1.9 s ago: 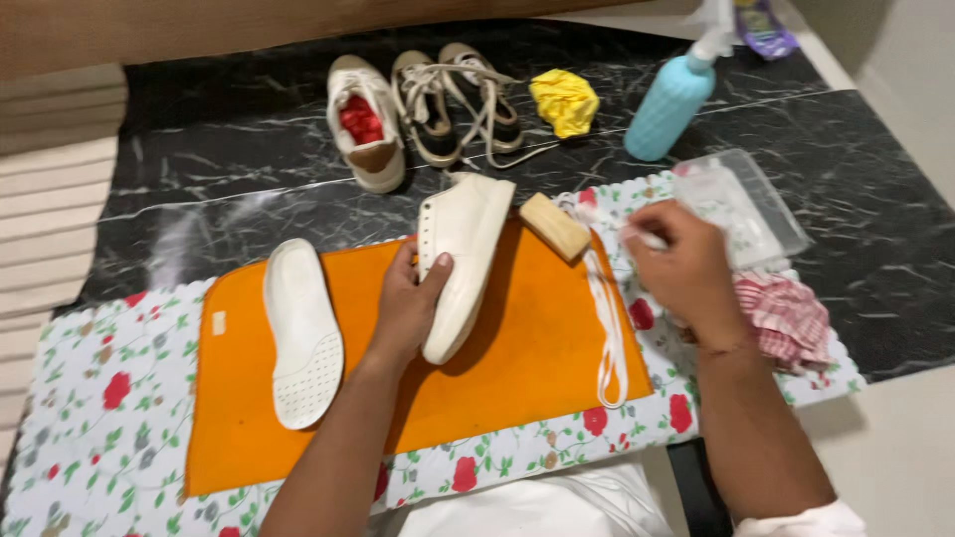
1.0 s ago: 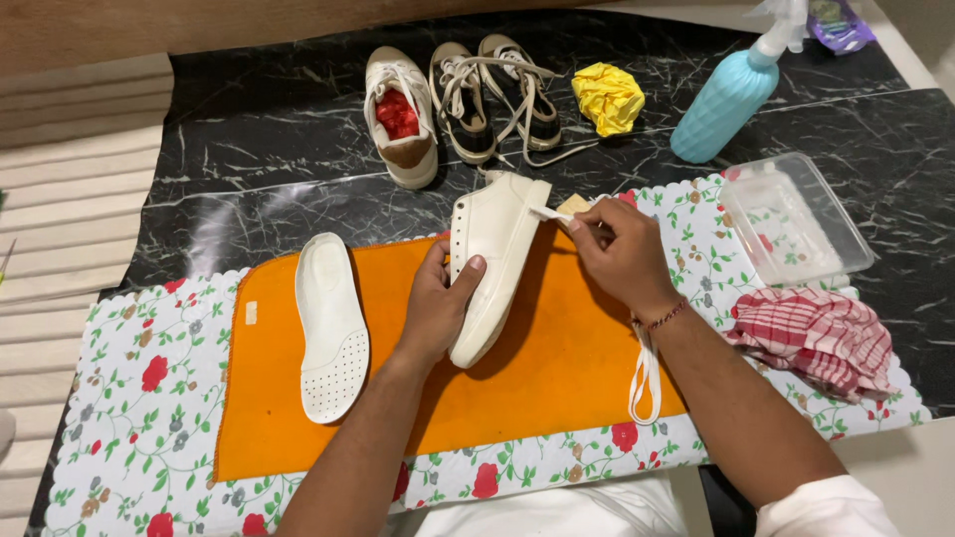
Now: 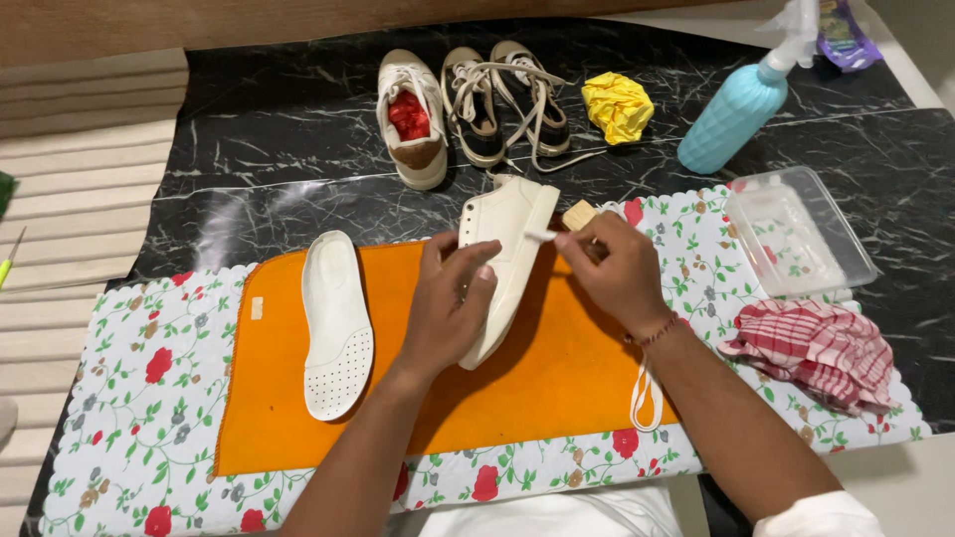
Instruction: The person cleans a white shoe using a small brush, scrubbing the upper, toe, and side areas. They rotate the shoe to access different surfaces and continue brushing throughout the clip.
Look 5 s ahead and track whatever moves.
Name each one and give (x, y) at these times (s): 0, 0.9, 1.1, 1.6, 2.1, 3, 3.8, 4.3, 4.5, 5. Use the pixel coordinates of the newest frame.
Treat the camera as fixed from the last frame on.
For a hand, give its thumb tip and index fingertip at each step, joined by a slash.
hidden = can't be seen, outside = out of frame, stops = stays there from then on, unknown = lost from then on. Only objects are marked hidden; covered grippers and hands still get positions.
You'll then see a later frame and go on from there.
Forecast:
white laceless sneaker: (507, 261) (512, 254) (511, 256) (512, 256) (513, 256) (517, 260) (519, 229) (521, 228) (520, 232) (477, 260)
small white toothbrush: (558, 237) (544, 284) (557, 254) (544, 280) (542, 296) (579, 239) (575, 249) (564, 267) (588, 237) (575, 261)
left hand: (490, 272)/(493, 247) (528, 338)/(503, 237) (528, 342)/(502, 238) (528, 345)/(504, 239) (528, 347)/(506, 238) (511, 376)/(509, 245) (498, 304)/(498, 238) (505, 302)/(480, 236) (513, 303)/(481, 240) (531, 318)/(493, 316)
right hand: (557, 243)/(575, 248) (537, 276)/(560, 275) (543, 261)/(573, 259) (531, 283)/(560, 276) (533, 296)/(561, 284) (563, 241)/(592, 244) (563, 248)/(592, 250) (549, 264)/(578, 268) (575, 233)/(602, 241) (564, 256)/(590, 261)

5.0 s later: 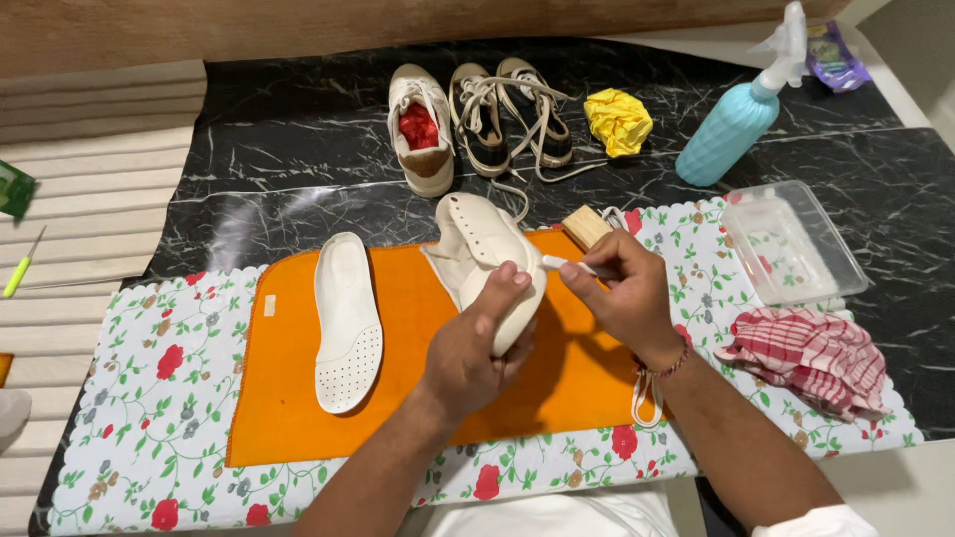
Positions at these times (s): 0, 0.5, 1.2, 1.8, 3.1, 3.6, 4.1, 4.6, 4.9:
small white toothbrush: (577, 267) (571, 270) (571, 271) (569, 283) (566, 311) (563, 317) (569, 313) (571, 317) (575, 320)
left hand: (535, 319)/(499, 313) (534, 320)/(472, 279) (543, 335)/(480, 295) (541, 334)/(479, 295) (539, 332)/(474, 292) (541, 334)/(475, 292) (549, 335)/(486, 292) (555, 338)/(496, 294) (552, 345)/(494, 292)
right hand: (567, 262)/(591, 267) (555, 271)/(583, 271) (558, 270)/(586, 274) (554, 283)/(584, 287) (547, 311)/(579, 306) (543, 314)/(578, 308) (548, 316)/(583, 308) (548, 322)/(584, 309) (553, 331)/(585, 317)

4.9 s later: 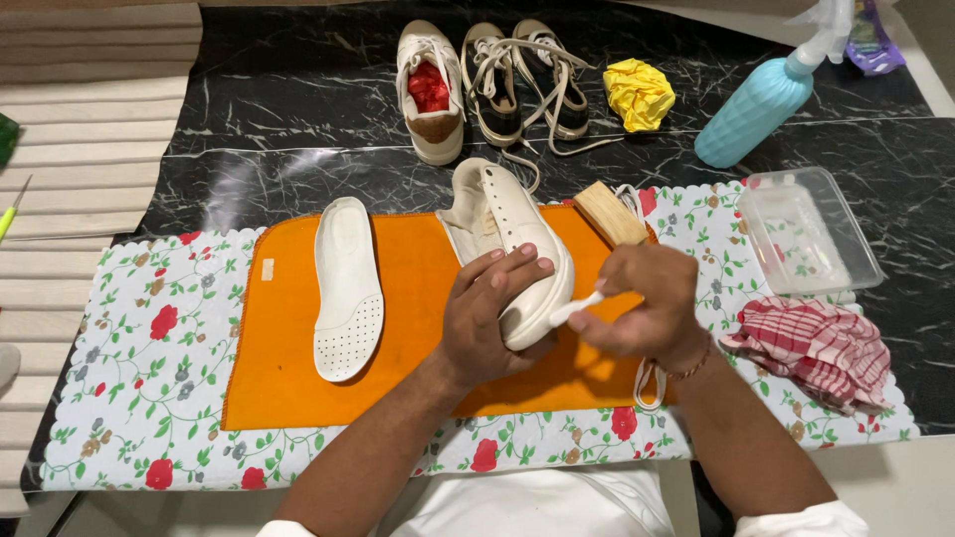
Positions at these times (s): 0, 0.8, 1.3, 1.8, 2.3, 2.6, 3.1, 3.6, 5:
white laceless sneaker: (507, 242) (515, 246) (516, 243) (511, 233) (523, 225) (533, 216) (535, 198) (534, 199) (528, 211)
small white toothbrush: (586, 301) (586, 314) (583, 320) (591, 291) (601, 223) (603, 200) (615, 188) (620, 178) (587, 203)
left hand: (563, 326)/(508, 269) (570, 327)/(531, 274) (571, 332)/(539, 274) (563, 304)/(534, 280) (567, 253)/(546, 216) (561, 235)/(563, 181) (563, 225)/(562, 167) (562, 221)/(565, 165) (557, 234)/(567, 182)
right hand: (563, 312)/(597, 299) (551, 322)/(603, 307) (546, 331)/(601, 316) (562, 293)/(615, 286) (572, 218)/(615, 217) (571, 193)/(626, 189) (576, 188)/(632, 185) (585, 173)/(638, 173) (541, 201)/(598, 194)

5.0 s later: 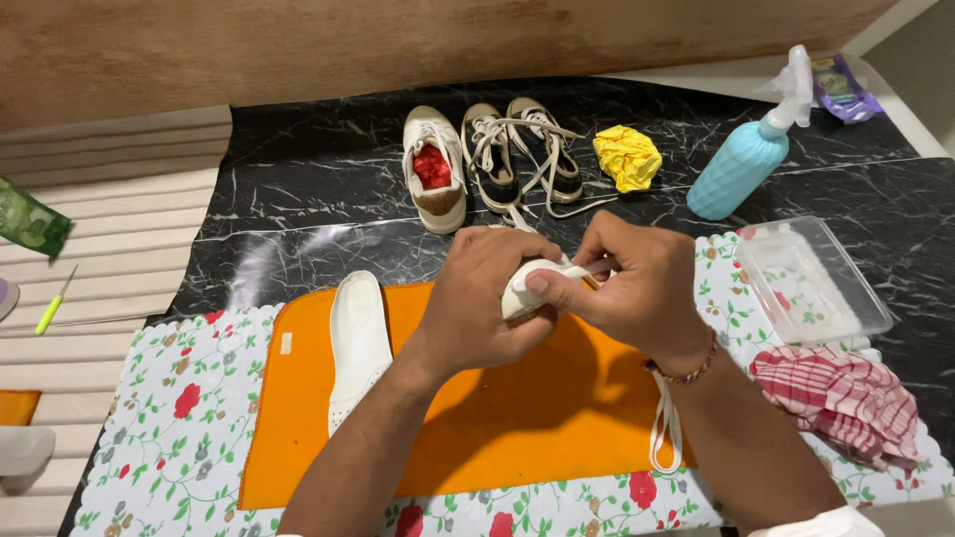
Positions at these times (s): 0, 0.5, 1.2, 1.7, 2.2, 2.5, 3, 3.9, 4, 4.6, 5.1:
white laceless sneaker: (522, 282) (516, 276) (508, 265) (498, 263) (490, 262) (489, 257) (496, 267) (511, 270) (515, 276) (514, 266) (519, 273)
small white toothbrush: (577, 272) (583, 262) (597, 232) (585, 243) (569, 251) (578, 238) (571, 244) (577, 270) (580, 280) (585, 274) (588, 273)
left hand: (552, 302)/(556, 254) (542, 296)/(546, 248) (538, 281)/(526, 233) (527, 284)/(518, 235) (516, 284)/(510, 235) (508, 280)/(502, 225) (516, 287)/(514, 233) (532, 302)/(521, 244) (535, 304)/(526, 250) (529, 293)/(510, 244) (544, 288)/(521, 251)
right hand: (534, 272)/(587, 262) (544, 258)/(594, 260) (561, 229)/(609, 234) (547, 243)/(590, 246) (533, 248)/(574, 255) (542, 238)/(582, 247) (536, 234)/(576, 250) (553, 251)/(575, 277) (559, 257)/(578, 284) (567, 259)/(582, 291) (580, 255)/(588, 292)

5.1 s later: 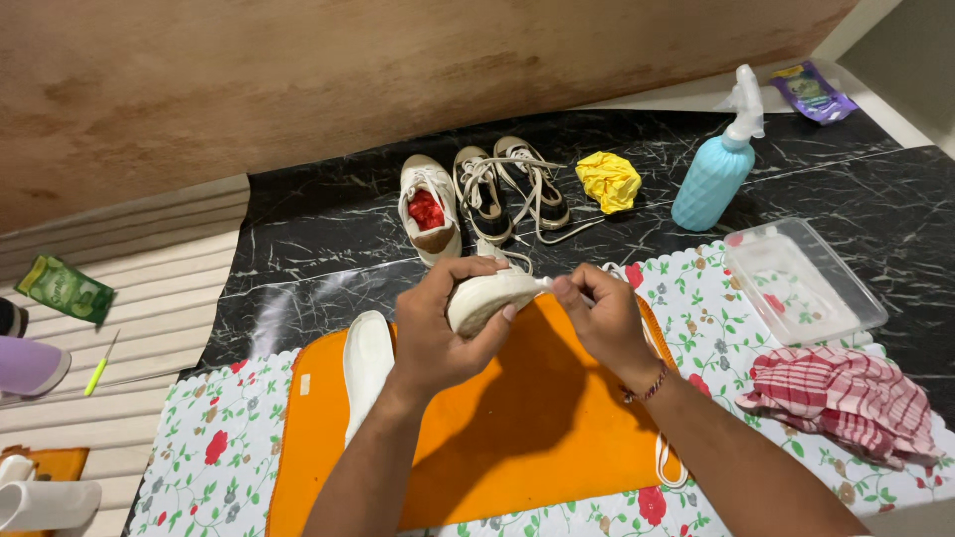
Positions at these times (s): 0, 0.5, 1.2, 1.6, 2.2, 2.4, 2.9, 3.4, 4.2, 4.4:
white laceless sneaker: (491, 297) (492, 294) (495, 296) (515, 296) (531, 306) (514, 315) (509, 340) (509, 338) (503, 378) (505, 380)
small white toothbrush: (570, 291) (566, 298) (566, 282) (573, 278) (611, 283) (611, 288) (606, 286) (599, 288) (595, 319) (600, 297)
left hand: (514, 308)/(490, 276) (499, 289)/(477, 259) (502, 344)/(485, 251) (553, 363)/(496, 251) (557, 367)/(522, 260) (546, 365)/(510, 264) (544, 369)/(516, 286) (543, 365)/(515, 283) (555, 383)/(524, 317) (557, 380)/(523, 312)
right hand: (559, 275)/(573, 309) (542, 285)/(564, 310) (559, 269)/(566, 305) (569, 264)/(570, 301) (595, 271)/(610, 289) (598, 278)/(613, 295) (584, 277)/(608, 293) (580, 279)/(606, 293) (571, 312)/(604, 316) (579, 295)/(608, 306)

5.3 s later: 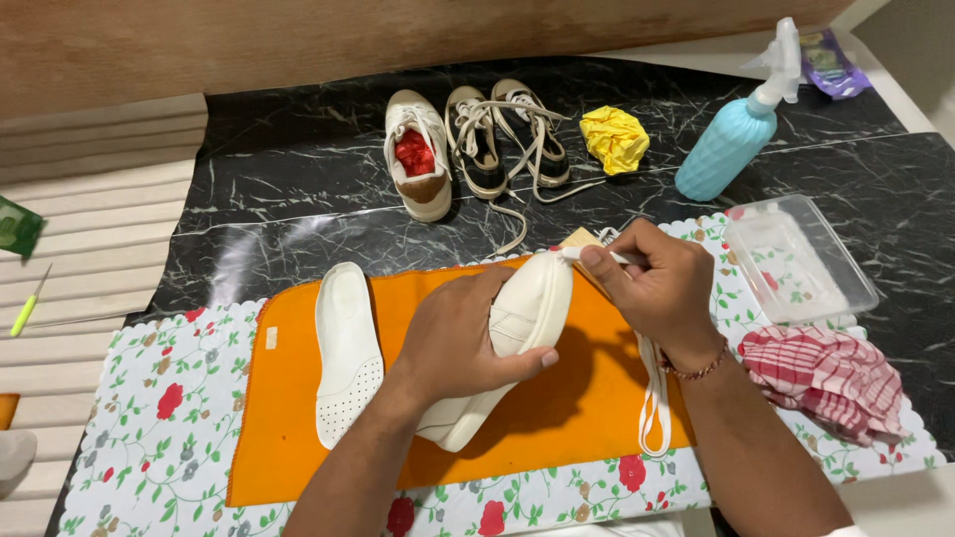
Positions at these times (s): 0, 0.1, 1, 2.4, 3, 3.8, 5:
white laceless sneaker: (500, 349) (502, 350) (498, 347) (508, 350) (503, 354) (478, 367) (475, 366)
small white toothbrush: (606, 257) (602, 279) (584, 284) (620, 256) (623, 266) (589, 270) (573, 274)
left hand: (556, 359)/(521, 278) (560, 364)/(525, 279) (552, 358)/(520, 278) (557, 364)/(528, 283) (553, 374)/(530, 291) (533, 340)/(510, 306) (534, 332)/(515, 284)
right hand: (583, 256)/(611, 270) (576, 273)/(608, 285) (576, 272)/(596, 285) (583, 252)/(619, 255) (583, 263)/(616, 265) (551, 270)/(589, 275) (538, 270)/(574, 284)

